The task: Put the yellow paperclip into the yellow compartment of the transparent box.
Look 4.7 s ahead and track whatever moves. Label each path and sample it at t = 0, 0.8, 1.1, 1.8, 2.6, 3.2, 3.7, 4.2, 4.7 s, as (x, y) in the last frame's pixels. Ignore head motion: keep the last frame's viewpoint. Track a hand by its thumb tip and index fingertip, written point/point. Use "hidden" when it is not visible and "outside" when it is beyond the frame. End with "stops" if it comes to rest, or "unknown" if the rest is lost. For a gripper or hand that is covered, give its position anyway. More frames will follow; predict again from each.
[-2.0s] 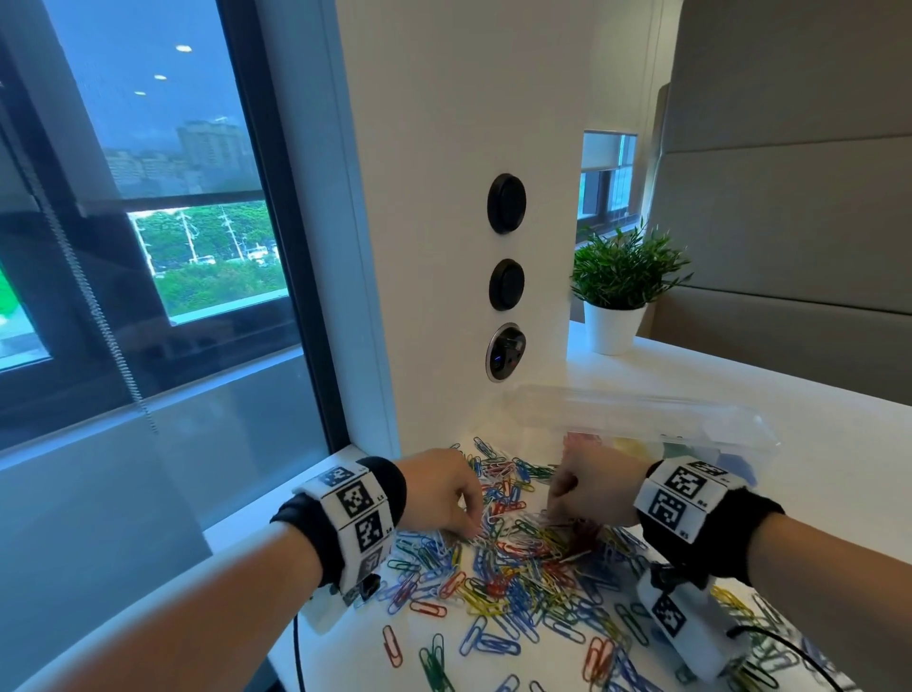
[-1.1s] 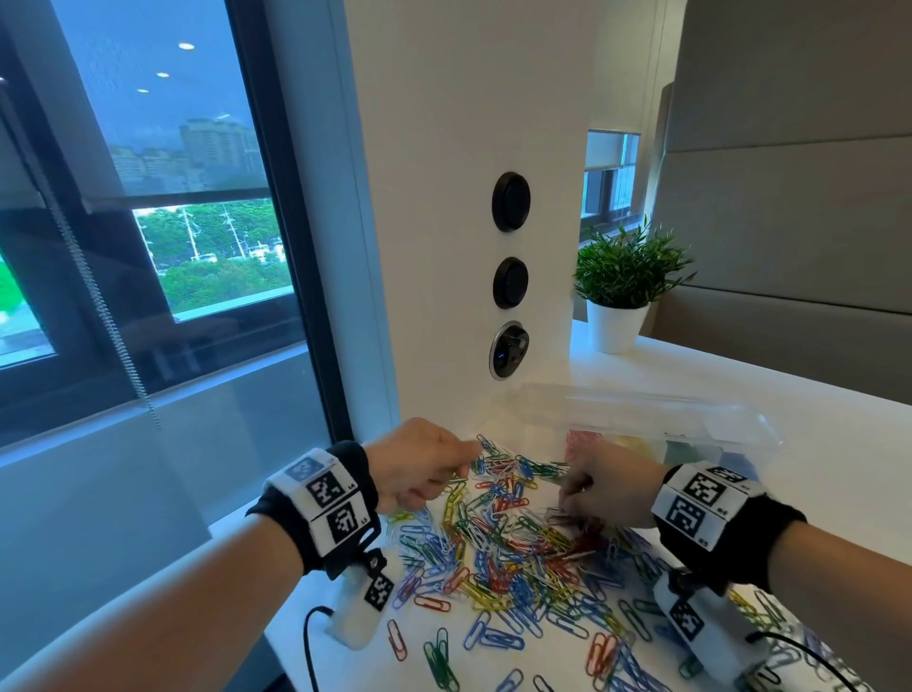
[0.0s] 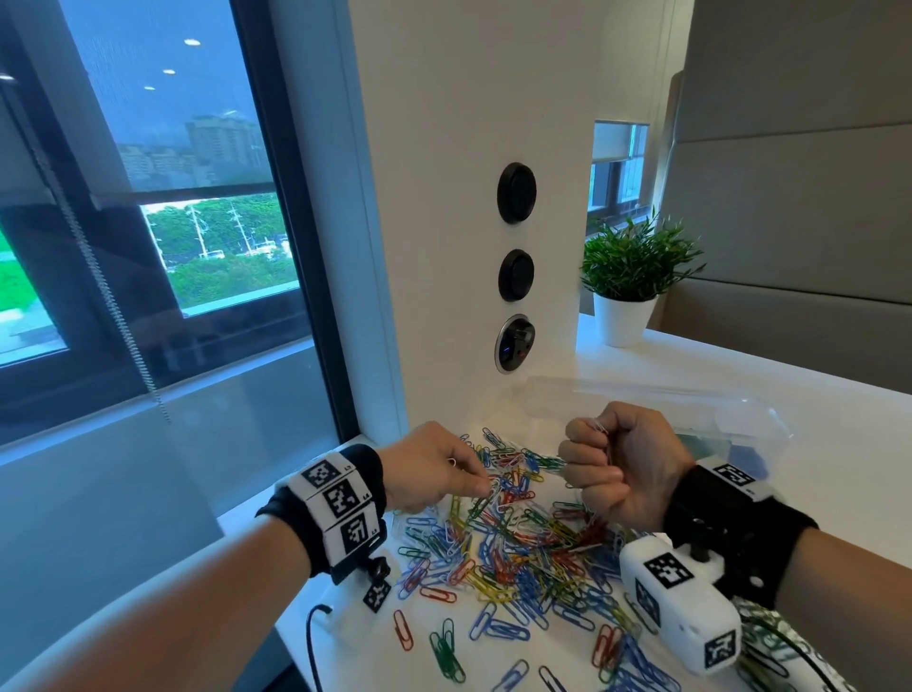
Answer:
bunch of white paperclips: hidden hidden hidden hidden hidden (450, 449) (446, 429) hidden hidden
left hand: (488, 487)/(485, 494) (477, 468)/(469, 474) (486, 453)/(482, 461) (495, 455)/(491, 464) (497, 500)/(514, 491) (480, 462)/(477, 472) (462, 417)/(450, 425) (506, 424)/(506, 440) (518, 461)/(508, 468)
right hand: (581, 437)/(602, 440) (549, 486)/(542, 504) (509, 505)/(517, 509) (524, 469)/(528, 504) (575, 499)/(591, 520) (529, 501)/(545, 500) (589, 452)/(610, 451) (599, 446)/(601, 470) (596, 483)/(585, 484)

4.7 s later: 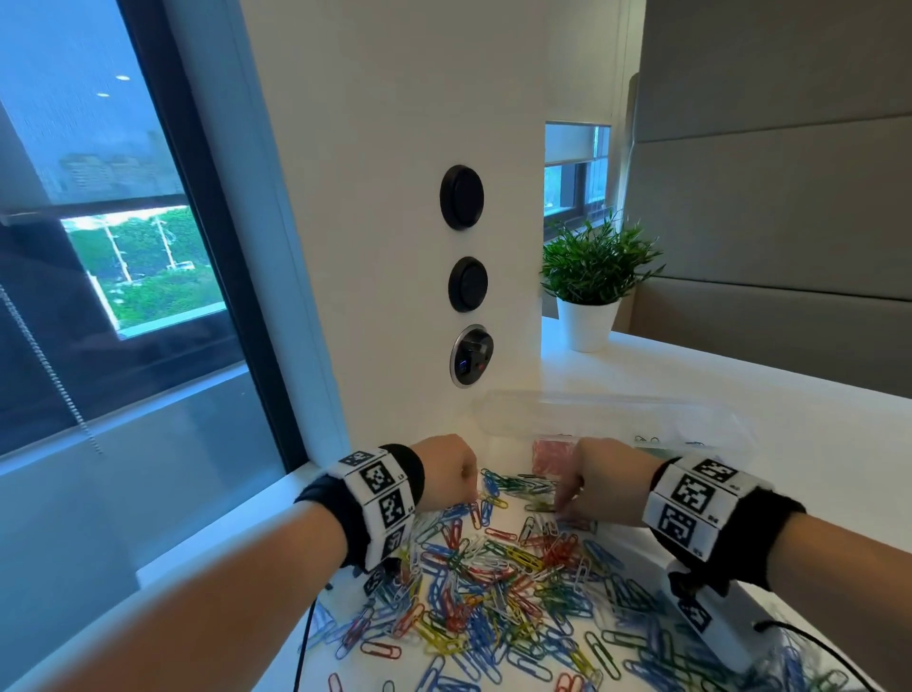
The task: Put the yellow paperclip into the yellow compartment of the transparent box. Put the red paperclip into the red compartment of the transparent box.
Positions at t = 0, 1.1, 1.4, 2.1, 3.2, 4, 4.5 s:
transparent compartment box: (613, 425) (613, 425) (613, 425) (613, 425) (613, 425) (552, 440) (572, 447)
bunch of white paperclips: hidden hidden hidden (527, 414) (441, 412) (495, 400) (506, 421)
few white paperclips: hidden (568, 553) (587, 521) (605, 413) hidden hidden hidden
left hand: (475, 485)/(465, 492) (474, 481)/(469, 488) (487, 474)/(470, 488) (520, 397)/(511, 391) (453, 382)/(459, 400) (492, 337)/(509, 368) (493, 368)/(499, 384)
right hand: (556, 506)/(544, 507) (581, 546)/(586, 562) (589, 532)/(597, 547) (623, 414)/(632, 427) (528, 345)/(514, 388) (549, 441)/(531, 450) (554, 435)/(541, 428)

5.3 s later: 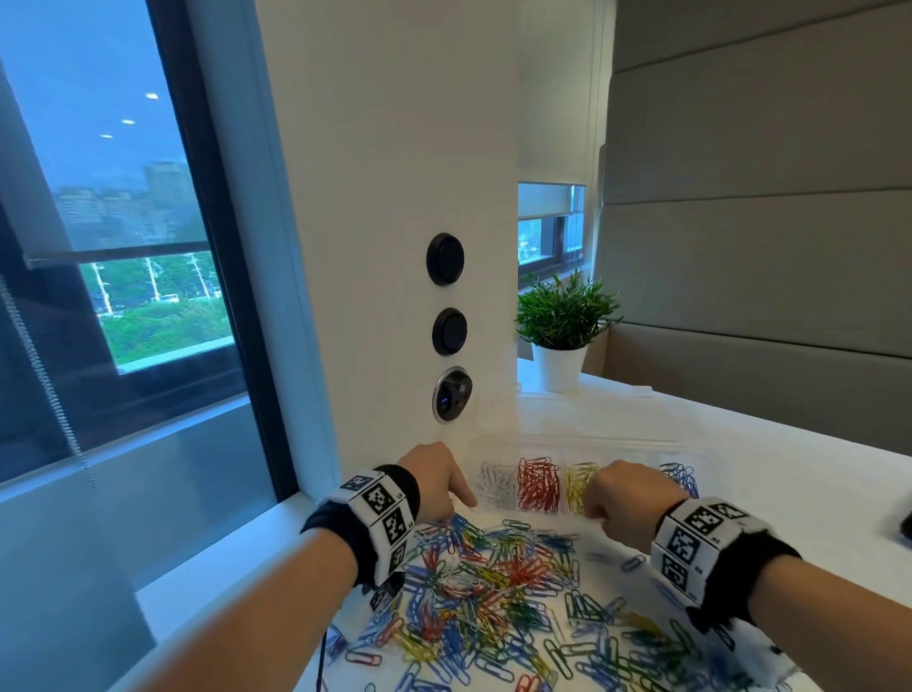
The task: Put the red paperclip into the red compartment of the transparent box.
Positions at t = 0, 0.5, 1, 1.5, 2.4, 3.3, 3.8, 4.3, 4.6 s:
bunch of white paperclips: (493, 484) (493, 484) (493, 484) (493, 484) (493, 484) (493, 484) (498, 496) (498, 490) (500, 502)
left hand: (448, 508)/(469, 498) (450, 498)/(472, 503) (471, 466)/(488, 461) (470, 477)/(482, 476) (470, 491)/(473, 490) (463, 493)/(494, 487) (477, 483)/(488, 480) (491, 473)/(495, 471) (474, 487)/(507, 484)
right hand: (617, 503)/(613, 522) (621, 509)/(615, 519) (616, 502)/(605, 515) (621, 506)/(609, 512) (616, 506)/(602, 515) (612, 509)/(597, 520) stops

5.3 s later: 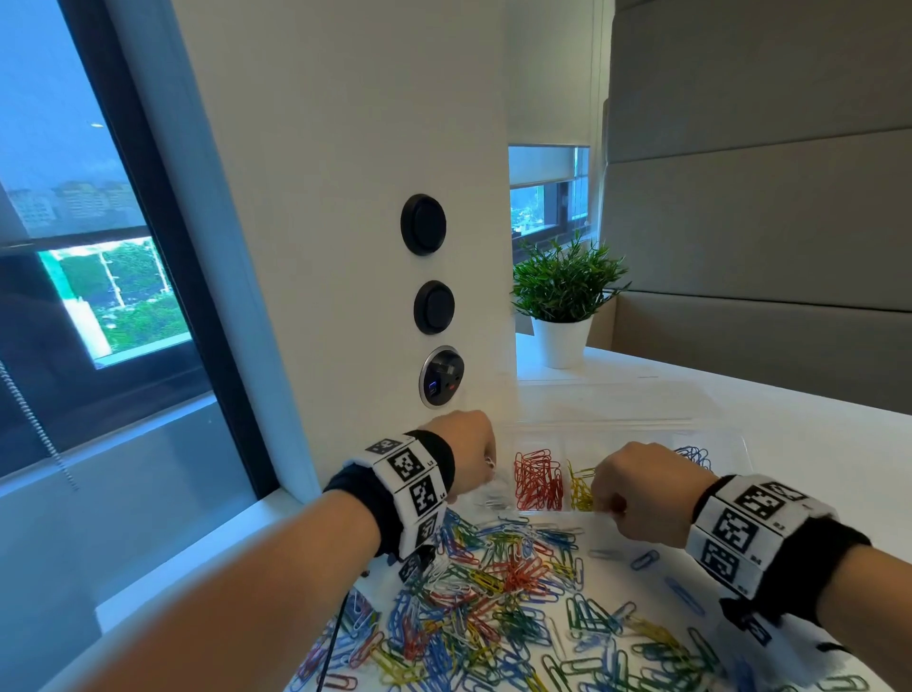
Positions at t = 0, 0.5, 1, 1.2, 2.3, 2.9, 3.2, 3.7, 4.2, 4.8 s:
bunch of white paperclips: (494, 485) (493, 473) (490, 497) (490, 497) (488, 459) (500, 496) (503, 497) (487, 464) (496, 501) (499, 503)
left hand: (489, 467)/(484, 466) (482, 453)/(482, 455) (490, 455)/(494, 444) (466, 467)/(500, 449) (474, 458)/(476, 469) (486, 491)/(507, 476) (484, 484)/(513, 485) (486, 479)/(488, 486) (476, 469)/(494, 466) (467, 490)/(480, 503)
right hand: (623, 500)/(609, 515) (617, 497)/(605, 516) (614, 496)/(595, 510) (613, 496)/(595, 511) (609, 496)/(590, 509) (608, 497)/(591, 507) (616, 497)/(599, 510) (614, 497)/(592, 510) (612, 494)/(591, 509) (612, 495)/(597, 514)

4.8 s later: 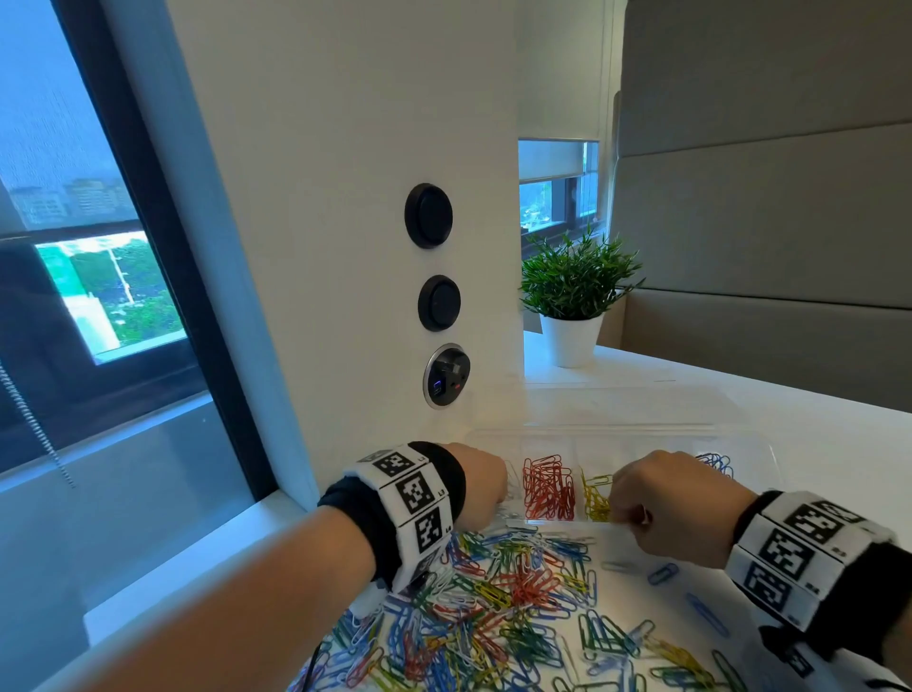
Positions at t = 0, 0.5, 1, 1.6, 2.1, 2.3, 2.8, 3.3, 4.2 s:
bunch of white paperclips: (506, 509) (508, 510) (510, 510) (501, 474) (501, 471) (501, 476) (500, 510) (500, 511) (505, 518)
left hand: (472, 495)/(486, 509) (470, 501)/(478, 509) (502, 524)/(497, 509) (499, 476)/(493, 476) (491, 461)/(484, 469) (493, 460)/(493, 461) (477, 487)/(512, 477) (470, 485)/(501, 508) (504, 485)/(506, 476)
right hand: (627, 504)/(610, 523) (629, 504)/(613, 524) (626, 508)/(607, 524) (641, 500)/(627, 518) (638, 510)/(624, 525) (631, 509)/(617, 526) (634, 506)/(618, 523) (631, 508)/(617, 526) (640, 511)/(633, 527)

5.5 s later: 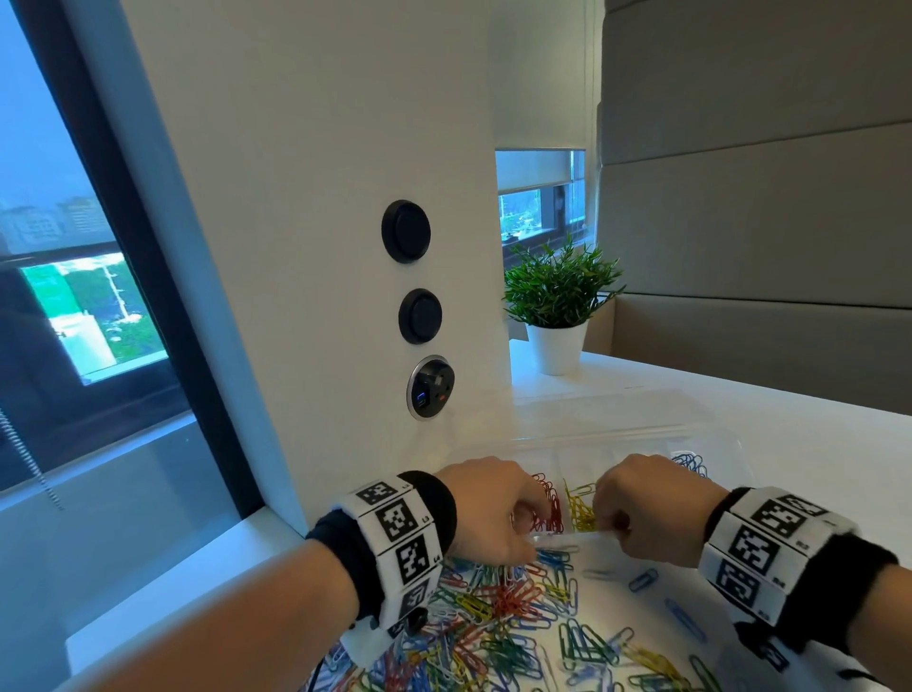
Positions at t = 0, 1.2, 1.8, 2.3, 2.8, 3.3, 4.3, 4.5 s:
linked red paperclips: hidden (508, 601) (503, 614) (499, 624) (488, 574) (482, 543) (438, 491) (425, 479)
red paperclip: hidden hidden hidden (560, 589) (551, 561) hidden hidden hidden
left hand: (537, 545)/(550, 519) (496, 596)/(484, 590) (461, 557)/(455, 563) (502, 614)/(491, 602) (482, 563)/(476, 569) (464, 533)/(465, 540) (426, 487)/(427, 482) (413, 487)/(432, 474)
right hand: (623, 516)/(605, 532) (529, 594)/(531, 590) (550, 590)/(543, 598) (567, 587)/(567, 597) (560, 571)/(561, 582) (558, 560)/(560, 558) (503, 613)/(502, 605) (513, 596)/(517, 610)

